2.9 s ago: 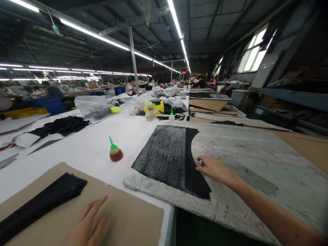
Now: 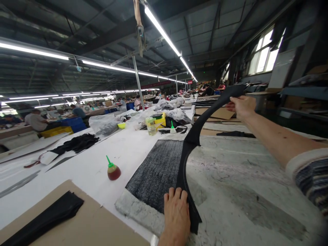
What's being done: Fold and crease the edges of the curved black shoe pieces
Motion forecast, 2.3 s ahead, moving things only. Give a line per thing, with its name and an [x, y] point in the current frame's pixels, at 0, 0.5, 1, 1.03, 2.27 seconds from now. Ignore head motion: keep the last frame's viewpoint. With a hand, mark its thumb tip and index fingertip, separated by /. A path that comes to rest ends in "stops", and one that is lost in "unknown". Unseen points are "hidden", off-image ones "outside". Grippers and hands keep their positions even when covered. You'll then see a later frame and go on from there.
curved black shoe piece: [205, 116] [191, 141] [164, 191] [156, 204] hidden
left hand: [184, 204]/[188, 200] [184, 203]/[188, 195] outside outside unknown

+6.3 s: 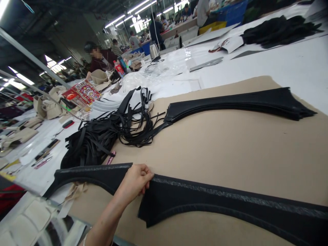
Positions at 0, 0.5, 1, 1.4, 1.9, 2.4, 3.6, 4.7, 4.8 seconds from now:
curved black shoe piece: [215, 200] [219, 200] [232, 201] [251, 206] [245, 204] [235, 208] [226, 205] [248, 214] [248, 213]
thin black strip: [218, 190] [222, 190] [225, 189] [238, 192] [237, 192] [232, 193] [223, 191] hidden hidden

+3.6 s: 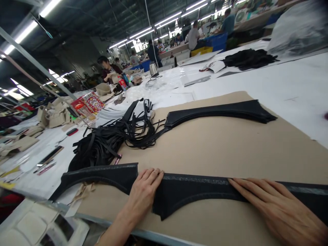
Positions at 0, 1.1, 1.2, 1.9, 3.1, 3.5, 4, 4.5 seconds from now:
curved black shoe piece: [218, 189] [233, 192] [234, 191] [238, 192] [242, 194] [243, 193] [246, 195] [238, 192]
left hand: [154, 182]/[165, 173] [161, 177]/[167, 177] [161, 177]/[167, 178] [162, 178]/[168, 182] [165, 188]/[170, 183] [158, 189]/[168, 183] [156, 188]/[167, 181] [170, 189]/[180, 180]
right hand: [263, 203]/[233, 184] [182, 175]/[179, 178] [182, 175]/[178, 177] [182, 180]/[179, 184] [182, 187]/[183, 190] stops

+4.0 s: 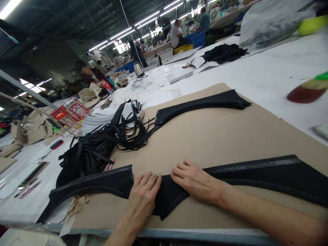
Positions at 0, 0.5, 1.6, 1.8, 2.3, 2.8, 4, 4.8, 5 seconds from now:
curved black shoe piece: [231, 175] [225, 174] [223, 176] [216, 178] [214, 178] [221, 176] [238, 174] [248, 175] [250, 174]
left hand: [152, 186]/[161, 177] [164, 184]/[173, 173] [170, 185]/[180, 176] [173, 184]/[186, 173] [180, 181]/[191, 174] [189, 180]/[201, 175] [211, 176]/[229, 166] [239, 174]/[252, 165] [240, 172]/[253, 163]
right hand: [176, 181]/[177, 182] [176, 180]/[178, 182] [201, 177]/[199, 177] [204, 176]/[205, 177] [218, 174]/[216, 174] [231, 172]/[226, 172] [262, 169]/[256, 169] [276, 170]/[267, 167] [288, 171]/[274, 167]

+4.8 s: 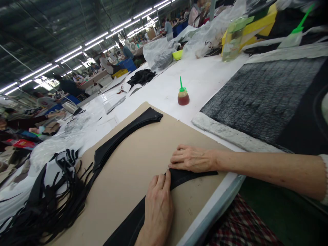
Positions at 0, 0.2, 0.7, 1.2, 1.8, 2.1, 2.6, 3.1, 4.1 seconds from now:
curved black shoe piece: [167, 184] [168, 183] [167, 181] [168, 177] [166, 181] [168, 178] stops
left hand: [162, 187]/[170, 171] [163, 184]/[170, 168] [165, 181]/[175, 164] [166, 182]/[176, 164] [184, 158]/[186, 158] [185, 154]/[188, 154] [184, 151]/[187, 154] [186, 153]/[189, 154] [187, 168]/[190, 152]
right hand: [178, 169]/[175, 169] [183, 166]/[178, 166] [197, 155]/[182, 159] [199, 148]/[183, 146] [199, 155]/[195, 151] [201, 155]/[195, 154] [202, 155]/[195, 154] [202, 156]/[195, 155] [201, 153]/[189, 153]

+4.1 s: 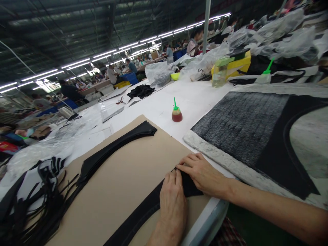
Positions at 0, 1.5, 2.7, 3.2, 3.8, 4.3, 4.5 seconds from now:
curved black shoe piece: [155, 197] [135, 219] [137, 223] [132, 231] [143, 196] [141, 221] [144, 219]
left hand: [175, 186]/[179, 169] [155, 205]/[159, 180] outside/[124, 224] outside outside/[106, 240] outside outside
right hand: [189, 172]/[178, 170] [182, 180]/[164, 179] [154, 202]/[144, 202] [151, 208]/[147, 205] [138, 196]/[142, 192] [144, 202]/[141, 202] [147, 185]/[143, 187]

